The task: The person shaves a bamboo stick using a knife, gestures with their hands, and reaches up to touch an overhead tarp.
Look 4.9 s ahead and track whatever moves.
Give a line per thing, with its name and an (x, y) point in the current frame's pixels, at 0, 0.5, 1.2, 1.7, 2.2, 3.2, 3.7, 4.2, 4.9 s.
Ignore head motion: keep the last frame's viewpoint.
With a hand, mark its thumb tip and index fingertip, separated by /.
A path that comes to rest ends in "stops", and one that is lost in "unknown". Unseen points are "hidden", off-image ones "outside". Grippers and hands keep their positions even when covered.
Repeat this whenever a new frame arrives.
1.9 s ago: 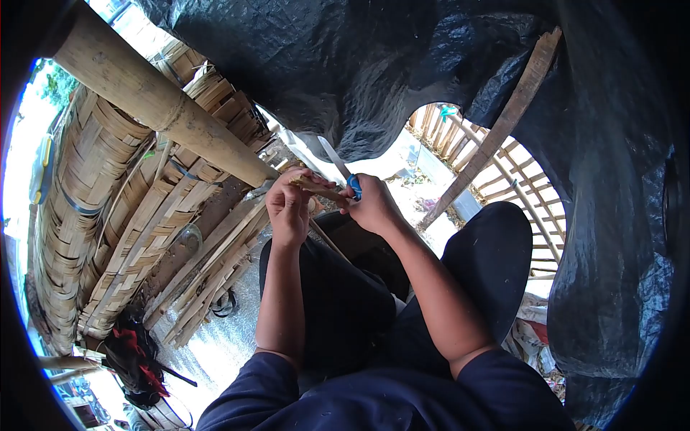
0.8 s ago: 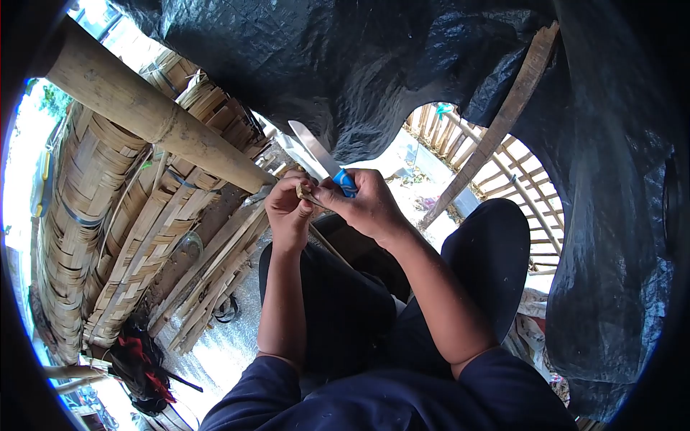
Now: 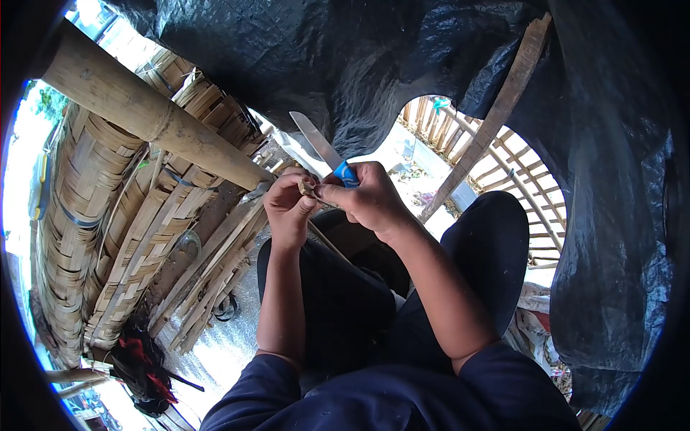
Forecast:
blue-handled knife: (331, 158) (348, 175) (399, 133) (384, 140) (376, 144) (366, 148) (341, 158) (371, 139) (366, 141)
flat bamboo stick: (321, 199) (325, 197) (327, 201) (326, 199) (326, 195) (324, 194) (323, 192) (360, 162) (353, 163)
left hand: (315, 199)/(306, 180) (298, 190)/(291, 174) (294, 188)/(289, 177) (293, 183)/(291, 177) (296, 181)/(286, 159) (304, 180)/(287, 158) (309, 180)/(291, 159) (300, 220)/(236, 165) (285, 243)/(218, 176)
right hand: (321, 186)/(326, 193) (351, 193)/(361, 196) (379, 149)/(385, 159) (371, 154)/(378, 163) (367, 158)/(374, 179) (359, 163)/(365, 181) (329, 183)/(336, 176) (351, 156)/(358, 160) (346, 159)/(353, 162)

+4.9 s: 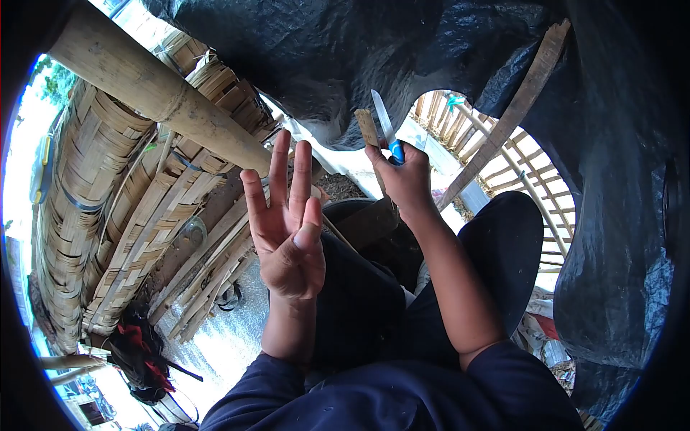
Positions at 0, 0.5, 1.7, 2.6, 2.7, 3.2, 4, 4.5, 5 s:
blue-handled knife: (389, 133) (387, 133) (382, 132) (379, 134) (380, 135) (401, 119) (376, 173) (377, 185) (372, 196)
flat bamboo stick: (375, 154) (373, 154) (368, 148) (366, 149) (366, 150) (382, 158) (410, 204) (412, 214) (411, 225)
left hand: (312, 234)/(239, 158) (312, 230)/(245, 162) (323, 196)/(285, 153) (328, 196)/(285, 150) (326, 197)/(282, 148) (338, 242)/(262, 168) (355, 236)/(300, 155) (353, 243)/(302, 147) (361, 245)/(301, 149)
right hand: (368, 149)/(375, 153) (366, 150)/(374, 154) (364, 151)/(371, 157) (362, 151)/(368, 157) (362, 152)/(369, 157) (377, 142)/(382, 144) (368, 211)/(369, 211) (374, 228)/(370, 223) (376, 242)/(373, 232)

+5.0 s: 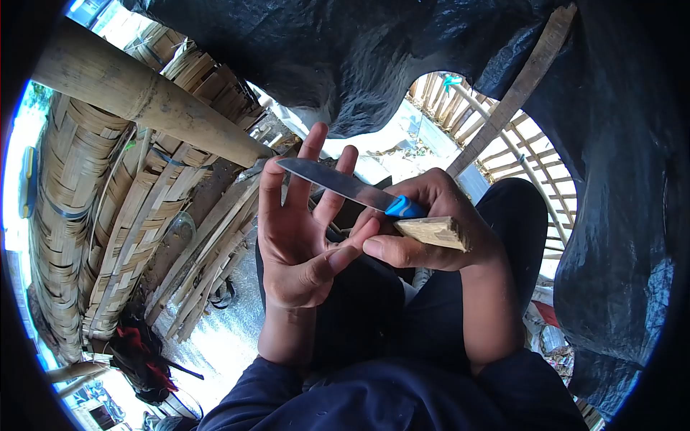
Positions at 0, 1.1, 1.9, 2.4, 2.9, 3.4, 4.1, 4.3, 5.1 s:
blue-handled knife: (367, 195) (364, 186) (368, 185) (366, 181) (365, 181) (366, 183) (366, 183) (366, 185) (365, 176)
flat bamboo stick: (415, 230) (409, 226) (411, 223) (408, 222) (407, 222) (409, 222) (408, 220) (406, 219) (396, 214)
left hand: (355, 257)/(277, 140) (348, 251)/(293, 144) (352, 249)/(291, 147) (349, 249)/(292, 151) (352, 247)/(291, 153) (349, 249)/(293, 154) (355, 244)/(294, 154) (352, 248)/(295, 151) (346, 225)/(293, 160)
right hand: (373, 251)/(369, 237) (364, 245)/(365, 231) (376, 242)/(366, 229) (367, 240)/(363, 226) (366, 244)/(364, 232) (371, 243)/(368, 232) (367, 238)/(364, 230) (373, 248)/(364, 227) (366, 228)/(354, 213)

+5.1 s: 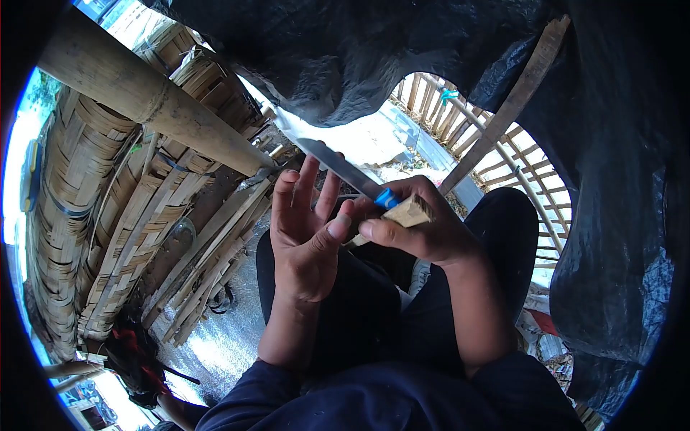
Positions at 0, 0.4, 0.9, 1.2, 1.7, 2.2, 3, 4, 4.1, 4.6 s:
blue-handled knife: (364, 184) (384, 157) (388, 148) (384, 150) (378, 154) (377, 152) (366, 156) (364, 163) (363, 160) (357, 162)
flat bamboo stick: (392, 219) (393, 201) (388, 194) (384, 197) (377, 200) (378, 199) (371, 199) (384, 204) (378, 196) (376, 206)
left hand: (347, 228)/(299, 168) (343, 235)/(296, 166) (345, 229)/(292, 164) (340, 212)/(291, 161) (338, 213)/(293, 170) (331, 200)/(292, 156) (336, 208)/(292, 151) (336, 201)/(293, 150) (340, 204)/(296, 152) (339, 213)/(307, 161)
right hand: (365, 230)/(354, 218) (376, 194)/(365, 190) (373, 179)/(370, 178) (369, 179)/(368, 183) (363, 179)/(363, 183) (363, 176)/(363, 182) (345, 184)/(353, 192) (348, 194)/(352, 190) (347, 188)/(356, 186) (349, 187)/(355, 192)

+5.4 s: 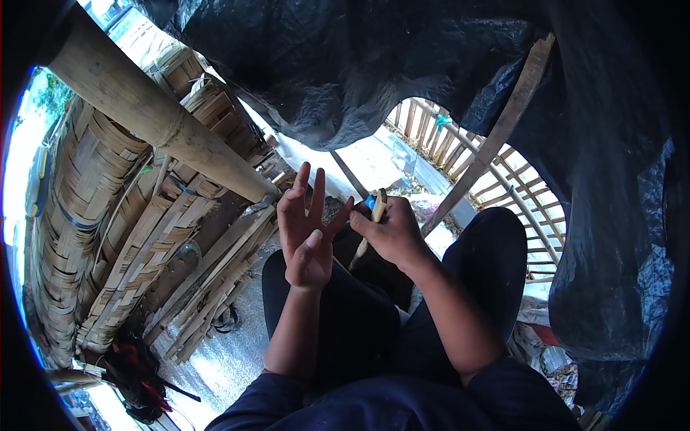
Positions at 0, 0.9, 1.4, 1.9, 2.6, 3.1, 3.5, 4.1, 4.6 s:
blue-handled knife: (359, 187) (366, 184) (363, 189) (341, 196) (365, 193) (316, 225) (319, 227) (320, 227) (322, 219)
flat bamboo stick: (370, 227) (370, 222) (375, 218) (328, 226) (346, 226) (332, 234) (326, 233) (321, 238) (329, 231)
left hand: (322, 238)/(301, 185) (290, 231)/(287, 179) (238, 225)/(239, 185) (337, 230)/(326, 198) (286, 182)/(315, 188) (255, 213)/(276, 229) (245, 215)/(262, 231) (246, 223)/(265, 244) (255, 213)/(270, 232)
right hand: (350, 216)/(356, 219) (352, 201)/(353, 209) (349, 216)/(356, 215) (335, 226)/(334, 213) (368, 201)/(372, 204) (329, 252)/(334, 248) (335, 247)/(335, 245) (327, 252)/(331, 247) (328, 237)/(336, 234)

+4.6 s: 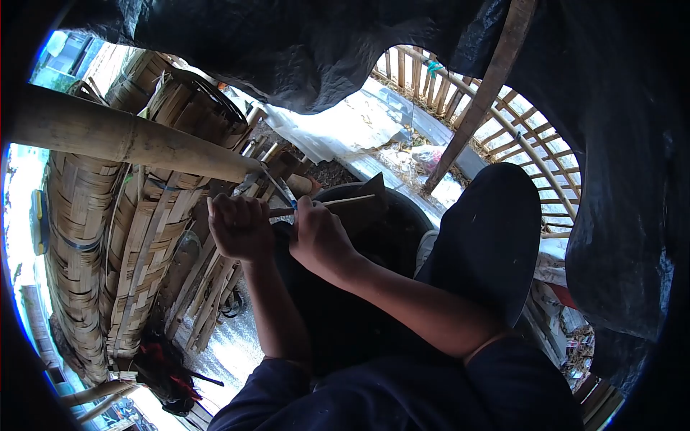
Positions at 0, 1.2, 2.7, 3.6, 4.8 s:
blue-handled knife: (288, 196) (287, 201) (327, 192) (297, 195) (325, 194)
flat bamboo stick: (291, 210) (272, 214) (277, 201) (278, 208) (278, 201)
left hand: (208, 206)/(227, 223) (188, 214)/(211, 225) (199, 188)/(221, 201) (195, 195)/(215, 206) (194, 191)/(214, 203)
right hand: (296, 215)/(305, 210) (298, 210)/(304, 202) (328, 204)/(331, 201) (307, 208)/(315, 208) (324, 201)/(330, 202)

